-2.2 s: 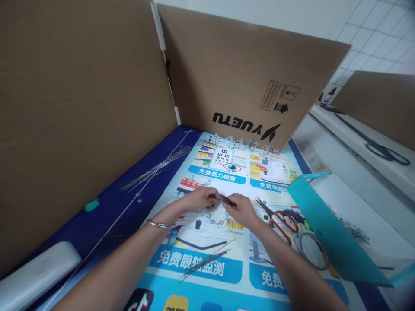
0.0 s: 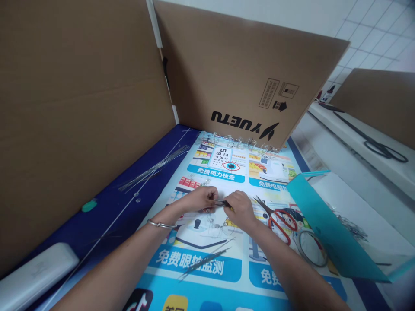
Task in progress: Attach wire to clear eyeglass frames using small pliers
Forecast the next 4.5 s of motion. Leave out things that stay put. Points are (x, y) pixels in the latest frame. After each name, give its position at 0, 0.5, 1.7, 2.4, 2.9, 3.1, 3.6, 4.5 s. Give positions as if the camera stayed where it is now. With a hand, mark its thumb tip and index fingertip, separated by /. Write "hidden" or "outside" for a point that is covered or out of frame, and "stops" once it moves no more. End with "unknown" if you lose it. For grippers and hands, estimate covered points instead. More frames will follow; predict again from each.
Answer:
small dark pliers: (226, 204) (226, 203) (229, 199) (230, 198) (235, 194) (232, 200) (230, 203) (229, 204)
right hand: (228, 204)/(225, 204) (228, 204)/(225, 204) (227, 201)/(226, 201) (226, 200)/(227, 203) (232, 198)/(233, 195) (236, 202)/(237, 201) (237, 205)/(236, 205) (238, 206)/(237, 206)

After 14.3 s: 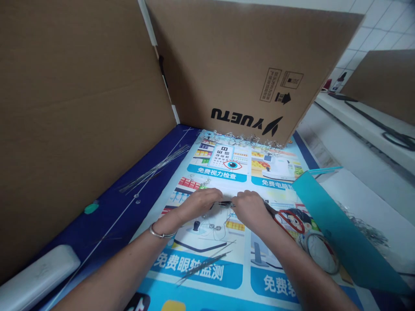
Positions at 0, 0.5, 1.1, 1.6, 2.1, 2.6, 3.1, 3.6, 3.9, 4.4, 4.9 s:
small dark pliers: (229, 203) (229, 203) (238, 195) (222, 222) (216, 224) (221, 217) (223, 215) (222, 217) (230, 204) stops
clear frame piece with wire: (222, 202) (222, 201) (220, 195) (218, 199) (218, 201) (216, 197) stops
left hand: (212, 200)/(223, 203) (213, 200)/(223, 203) (214, 194)/(219, 193) (215, 195)/(218, 196) (213, 199)/(215, 203) (211, 195)/(215, 196) (211, 191)/(215, 192) (210, 193)/(215, 193) (208, 193)/(213, 193) (210, 193)/(214, 193) (216, 192)/(217, 192)
right hand: (234, 206)/(237, 207) (235, 205)/(237, 206) (236, 197)/(241, 199) (227, 222)/(219, 216) (224, 221)/(220, 221) (226, 216)/(217, 211) (228, 214)/(222, 211) (229, 216)/(219, 213) (234, 205)/(227, 198) (235, 203)/(233, 199) (238, 204)/(234, 203)

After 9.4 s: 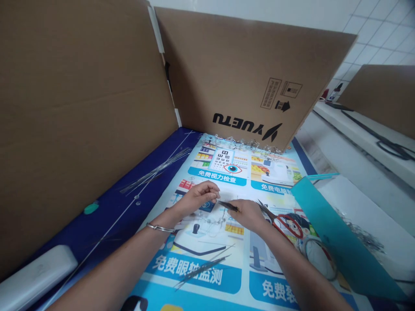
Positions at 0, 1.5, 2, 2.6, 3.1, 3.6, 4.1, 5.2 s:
clear frame piece with wire: (217, 198) (216, 197) (206, 195) (205, 195) (214, 195) (214, 194) (215, 198) (216, 200)
left hand: (216, 195)/(218, 192) (215, 193)/(217, 190) (199, 192)/(199, 189) (197, 194)/(197, 189) (209, 192)/(210, 189) (210, 188)/(211, 184) (214, 193)/(215, 189) (215, 195)/(217, 192)
right hand: (231, 210)/(230, 211) (228, 210)/(229, 210) (225, 209)/(228, 210) (224, 210)/(226, 208) (228, 205)/(231, 207) (230, 206)/(235, 203) (231, 209)/(236, 208) (227, 211)/(234, 211)

